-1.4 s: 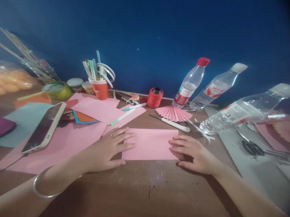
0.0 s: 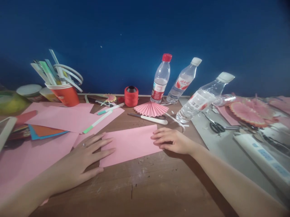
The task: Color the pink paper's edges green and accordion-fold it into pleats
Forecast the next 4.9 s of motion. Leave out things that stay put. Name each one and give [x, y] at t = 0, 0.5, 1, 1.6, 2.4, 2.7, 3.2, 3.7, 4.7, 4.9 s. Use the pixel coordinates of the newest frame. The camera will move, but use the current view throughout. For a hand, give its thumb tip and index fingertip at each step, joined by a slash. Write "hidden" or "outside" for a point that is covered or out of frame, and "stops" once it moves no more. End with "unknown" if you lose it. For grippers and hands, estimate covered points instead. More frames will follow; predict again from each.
left hand: [104, 165]/[117, 149] [103, 165]/[116, 150] [104, 165]/[118, 149] [103, 165]/[117, 151] [102, 165]/[116, 150] [102, 165]/[115, 150] [102, 165]/[117, 151] [106, 161]/[119, 153] [115, 164]/[118, 143] [114, 163]/[120, 143]

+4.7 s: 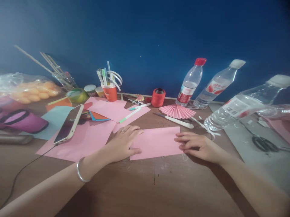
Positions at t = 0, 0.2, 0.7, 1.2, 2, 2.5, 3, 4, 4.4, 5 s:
left hand: [141, 150]/[145, 134] [141, 149]/[147, 134] [140, 148]/[147, 133] [142, 151]/[152, 144] [140, 157]/[152, 145] [140, 159]/[152, 145] [138, 158]/[148, 139] [139, 149]/[146, 133] [141, 156]/[146, 132] [139, 152]/[145, 133]
right hand: [186, 151]/[181, 151] [186, 151]/[181, 151] [186, 151]/[181, 151] [186, 151]/[181, 151] [186, 151]/[180, 150] [173, 145]/[171, 144] [150, 147]/[143, 131] [148, 149]/[144, 131] [149, 150]/[146, 131] [175, 146]/[173, 128]

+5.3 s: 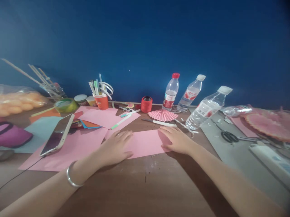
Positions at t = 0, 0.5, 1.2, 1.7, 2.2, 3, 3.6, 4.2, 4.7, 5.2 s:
pink paper sheet with green edges: [147, 143] [145, 133] [142, 152] [144, 148] [143, 155] [145, 152] [145, 152] [148, 149] [144, 151] [145, 151]
left hand: [133, 150]/[136, 135] [133, 127]/[133, 128] [136, 163]/[144, 146] [131, 152]/[132, 135] [131, 152]/[133, 140] [131, 141]/[134, 140] [130, 140]/[134, 139] [126, 138]/[129, 138] [126, 140]/[132, 140] [135, 157]/[140, 143]
right hand: [163, 144]/[160, 129] [159, 124]/[159, 126] [146, 156]/[145, 151] [161, 143]/[159, 135] [164, 144]/[161, 143] [166, 134]/[164, 135] [168, 133]/[165, 133] [172, 132]/[170, 132] [166, 137]/[163, 138] [150, 151]/[155, 146]

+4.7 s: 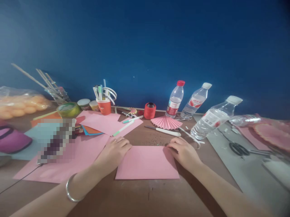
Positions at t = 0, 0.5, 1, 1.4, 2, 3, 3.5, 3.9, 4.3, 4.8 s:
pink paper sheet with green edges: [147, 162] [148, 162] [146, 163] [145, 163] [148, 163] [149, 163] [152, 160] [151, 150] [147, 130] [145, 164]
left hand: [128, 149]/[134, 148] [138, 168]/[143, 152] [139, 177]/[144, 150] [131, 179]/[143, 151] [117, 182]/[141, 152] [118, 190]/[128, 180] [131, 151]/[136, 144] [134, 141]/[136, 140] [126, 128]/[129, 129] [122, 198]/[127, 195]
right hand: [171, 147]/[168, 147] [154, 162]/[158, 156] [141, 179]/[144, 157] [155, 181]/[151, 155] [176, 179]/[167, 151] [172, 171]/[166, 151] [170, 150]/[167, 147] [166, 137]/[166, 138] [175, 130]/[172, 131] [183, 190]/[178, 193]

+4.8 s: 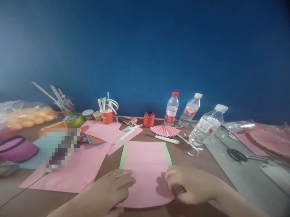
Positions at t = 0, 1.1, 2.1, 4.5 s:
pink paper sheet with green edges: [146, 171] [148, 164] [150, 167] [153, 167]
right hand: [182, 196]/[178, 199] [177, 171]/[178, 170] [171, 164]/[177, 169] unknown

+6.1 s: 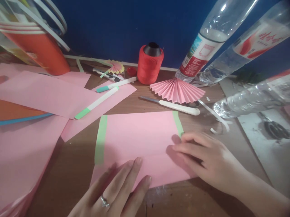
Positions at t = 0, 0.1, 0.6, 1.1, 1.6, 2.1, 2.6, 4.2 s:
pink paper sheet with green edges: [141, 149] [142, 150] [141, 149] [141, 157] [139, 165] [141, 167] [140, 170] [132, 137]
right hand: [185, 150]/[176, 152] [183, 155]/[166, 155] [179, 185]/[156, 180] [178, 197]/[153, 188] [176, 200]/[154, 189] [205, 198]/[187, 181] [204, 194]/[195, 190] [181, 155]/[172, 157]

